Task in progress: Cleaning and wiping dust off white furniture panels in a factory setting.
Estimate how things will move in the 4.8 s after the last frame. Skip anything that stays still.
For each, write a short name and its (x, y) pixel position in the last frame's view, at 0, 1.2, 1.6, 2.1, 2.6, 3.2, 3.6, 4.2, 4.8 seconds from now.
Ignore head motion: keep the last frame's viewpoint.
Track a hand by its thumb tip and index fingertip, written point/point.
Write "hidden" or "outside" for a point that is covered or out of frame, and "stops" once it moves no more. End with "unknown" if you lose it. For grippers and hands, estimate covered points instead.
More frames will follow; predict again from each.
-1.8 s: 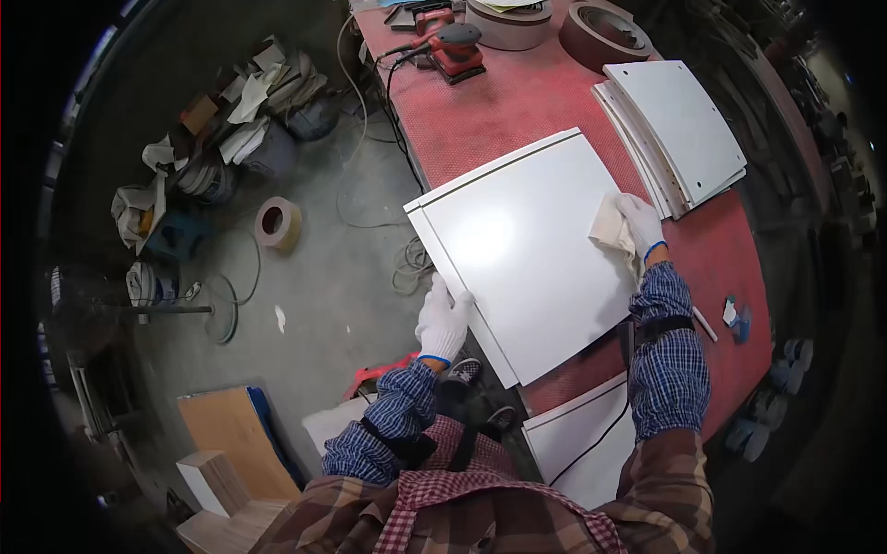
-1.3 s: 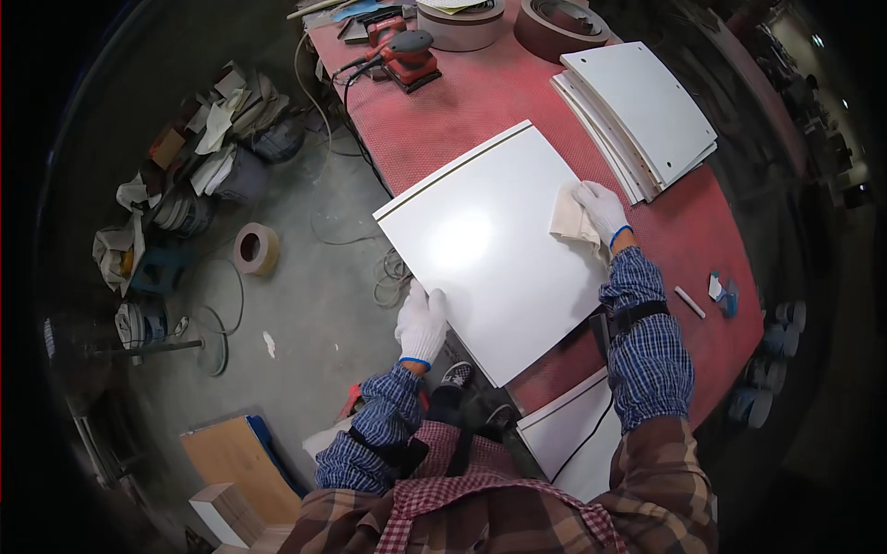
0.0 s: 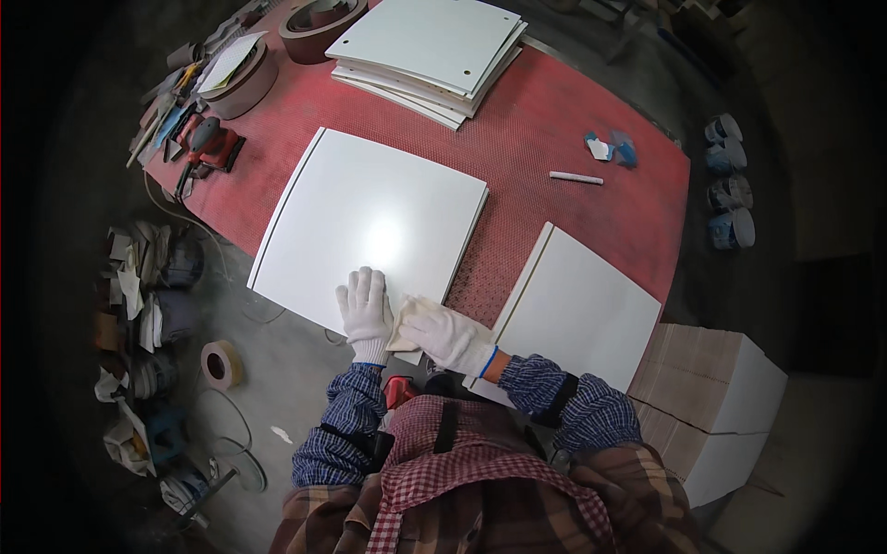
beige wiping cloth: (407, 327) (543, 290) (567, 269) (600, 272) (562, 297) (567, 277) (490, 396) (557, 385) (627, 301)
white grooved furniture panel: (574, 321) (581, 335) (580, 337) (585, 331) (583, 336) (576, 348) (580, 336) (591, 339) (574, 333)
left hand: (381, 295)/(376, 273) (489, 362)/(495, 332) (479, 355)/(485, 325) (469, 354)/(477, 323) (470, 353)/(476, 323) (439, 344)/(444, 352) (430, 327)/(446, 346) (500, 330)/(506, 308) (494, 332)/(499, 307)
right hand: (426, 335)/(411, 322) (519, 302)/(521, 267) (545, 269)/(556, 248) (578, 266)/(594, 248) (534, 295)/(554, 269) (538, 280)/(554, 254) (481, 414)/(471, 387) (528, 391)/(541, 369) (606, 285)/(627, 273)

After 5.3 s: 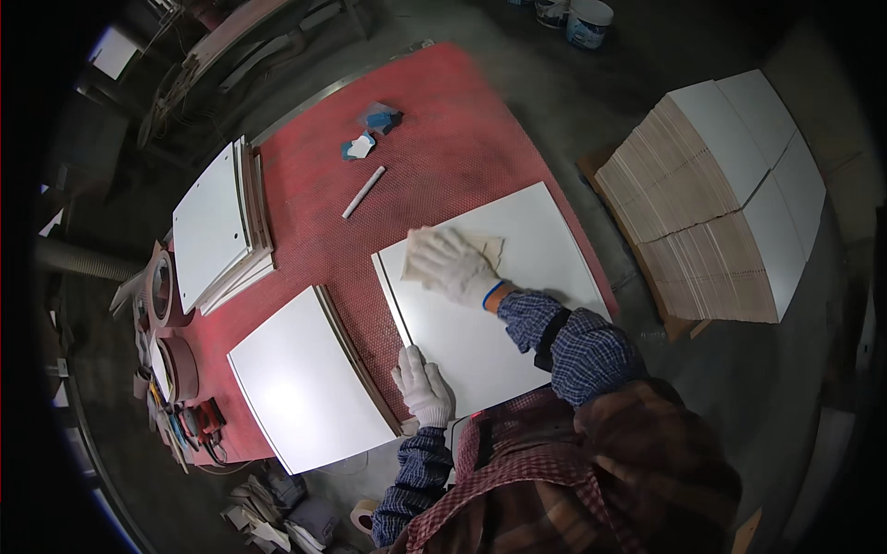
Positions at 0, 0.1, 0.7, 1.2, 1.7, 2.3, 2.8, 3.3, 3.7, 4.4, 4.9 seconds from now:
beige wiping cloth: (449, 256) (484, 223) (409, 305) (554, 341) (557, 230) (488, 386) (600, 315) (435, 396) (392, 405) (517, 356) (493, 261)
white grooved furniture panel: (488, 305) (483, 303) (497, 302) (491, 301) (491, 303) (497, 300) (480, 298) (332, 384) (313, 383) stops
left hand: (431, 368)/(413, 348) (430, 367)/(413, 348) (403, 406)/(391, 390) (421, 390)/(404, 379) (440, 381)/(420, 367) (428, 372)/(417, 369) (394, 365)/(399, 369) (288, 448)/(299, 452) (276, 439)/(287, 446) (440, 414)/(427, 399) (442, 367)/(416, 354)
right hand: (429, 282)/(416, 251) (458, 245)/(453, 214) (393, 331)/(377, 306) (529, 378)/(515, 349) (536, 238)/(537, 208) (494, 385)/(479, 364) (620, 285)/(594, 288) (430, 368)/(427, 370) (378, 379)/(383, 385) (512, 385)/(494, 365) (474, 294)/(458, 266)

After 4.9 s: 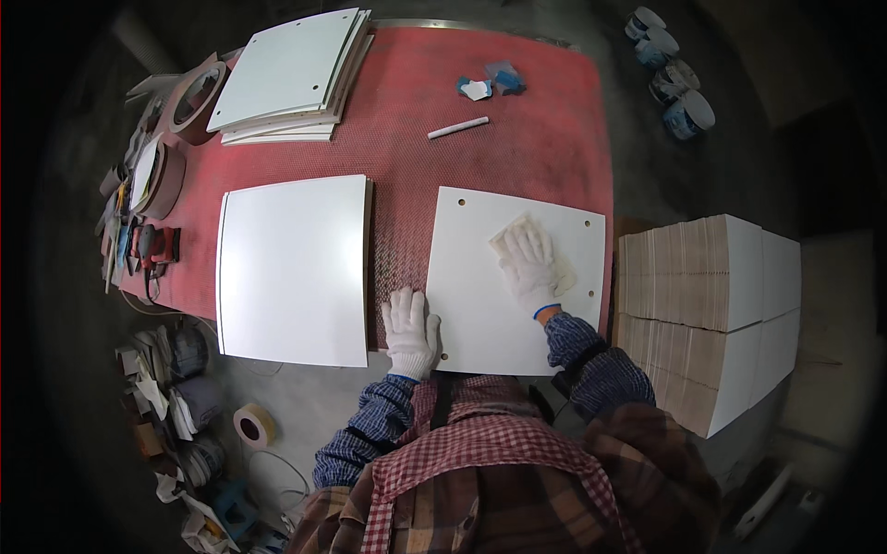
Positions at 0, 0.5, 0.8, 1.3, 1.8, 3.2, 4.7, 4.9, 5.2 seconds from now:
beige wiping cloth: (527, 253) (503, 220) (628, 241) (541, 274) (448, 246) (585, 241) (452, 343) (499, 354) (594, 319)
left hand: (431, 320)/(415, 295) (424, 324)/(412, 299) (429, 316)/(419, 293) (432, 322)/(421, 303) (425, 321)/(418, 305) (444, 325)/(437, 303) (405, 336)/(387, 320) (414, 330)/(401, 314) (421, 327)/(405, 310)
right hand: (494, 271)/(496, 240) (477, 233)/(476, 206) (614, 243)/(625, 228) (507, 286)/(507, 260) (420, 263)/(413, 239) (555, 235)/(569, 212) (437, 369)/(417, 347) (486, 381)/(467, 371) (592, 342)/(590, 320)

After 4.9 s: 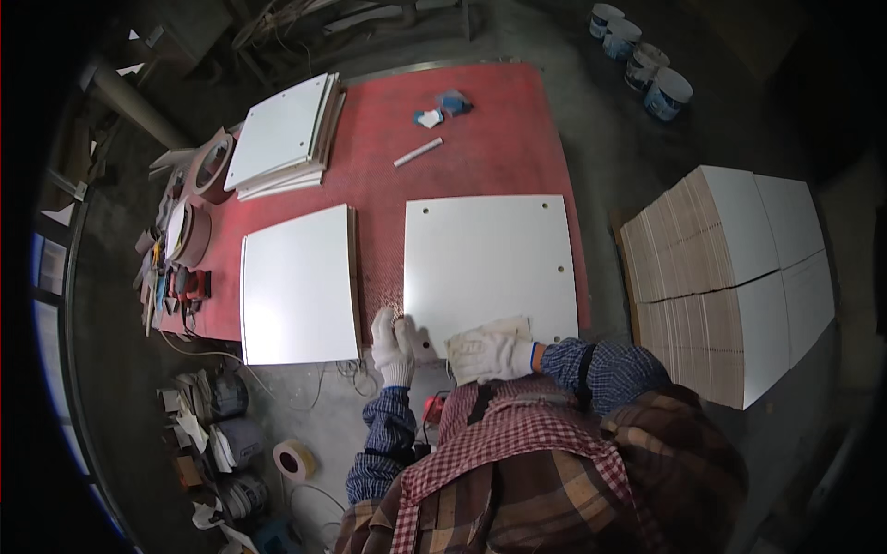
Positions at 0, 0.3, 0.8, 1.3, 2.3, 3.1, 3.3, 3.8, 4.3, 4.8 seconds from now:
beige wiping cloth: (488, 346) (576, 298) (550, 282) (446, 219) (623, 296) (457, 224) (423, 298) (588, 331) (630, 330) (587, 243)
white grooved panel with drilled holes: (489, 273) (485, 280) (486, 279) (490, 278) (485, 276) (483, 280) (486, 274) (481, 285) (495, 308) (474, 211)
left hand: (398, 325)/(387, 313) (406, 323)/(393, 312) (426, 323)/(413, 300) (433, 326)/(420, 304) (419, 348)/(429, 350) (437, 350)/(446, 359) (437, 350)/(443, 357) (404, 344)/(415, 347) (372, 365)/(384, 352) (381, 258)/(377, 251)
right hand: (479, 374)/(458, 365) (579, 321)/(572, 300) (527, 297)/(523, 271) (425, 231)/(419, 211) (608, 320)/(610, 297) (436, 238)/(425, 222) (408, 319)/(393, 305) (574, 322)/(568, 306) (648, 276)/(626, 274) (600, 201)/(591, 197)

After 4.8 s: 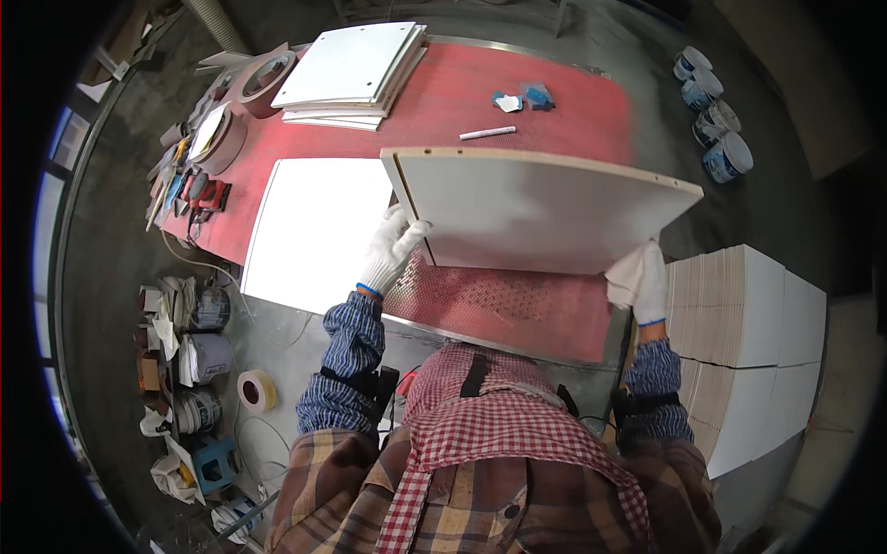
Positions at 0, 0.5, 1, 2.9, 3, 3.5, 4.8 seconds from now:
beige wiping cloth: (626, 278) (602, 306) (525, 308) (532, 341) (581, 335) (558, 332) (533, 221)
white grooved panel with drilled holes: (534, 211) (518, 266) (511, 272) stops
left hand: (424, 228)/(420, 217) (433, 268)/(437, 275) (417, 292)/(399, 295) (418, 312)/(419, 332) (415, 314)/(416, 334) (415, 315)/(418, 336) (429, 329)/(430, 353)
right hand: (655, 244)/(644, 235) (622, 267)/(619, 267) (502, 322)/(502, 291) (501, 357)/(498, 329) (561, 343)/(565, 320) (529, 349)/(538, 314) (502, 212)/(520, 191)

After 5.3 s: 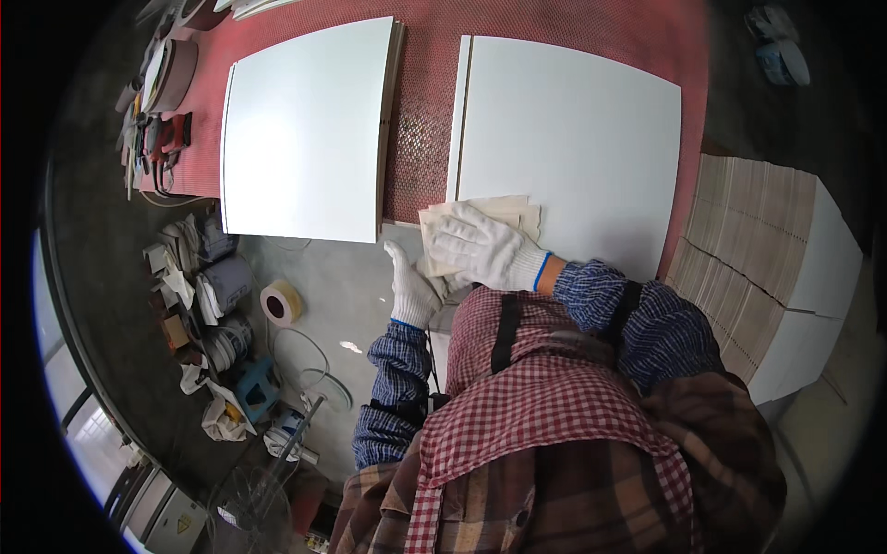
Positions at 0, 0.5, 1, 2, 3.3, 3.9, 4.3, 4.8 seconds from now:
beige wiping cloth: (478, 234) (655, 154) (659, 3) (644, 7) stops
white grooved panel with drilled holes: (565, 159) (563, 163) (569, 168) (447, 177) (311, 136) (331, 158) (328, 150) (308, 98)
stack of white panels: (389, 127) (389, 127) (389, 127) hidden (415, 90) (331, 164) (328, 154) outside
left hand: (382, 243)/(451, 237) (455, 226)/(460, 238) (460, 230)/(465, 245) (323, 279)/(333, 274) (239, 180)/(248, 193) (261, 228)/(281, 238) (266, 230)/(284, 232) (253, 200)/(259, 181)
right hand: (458, 268)/(435, 235) (621, 160)/(632, 123) (653, 22)/outside (593, 196)/(585, 210) (400, 116)/(438, 115) (419, 120)/(450, 106) (401, 61)/(421, 85) (473, 30)/(474, 33)

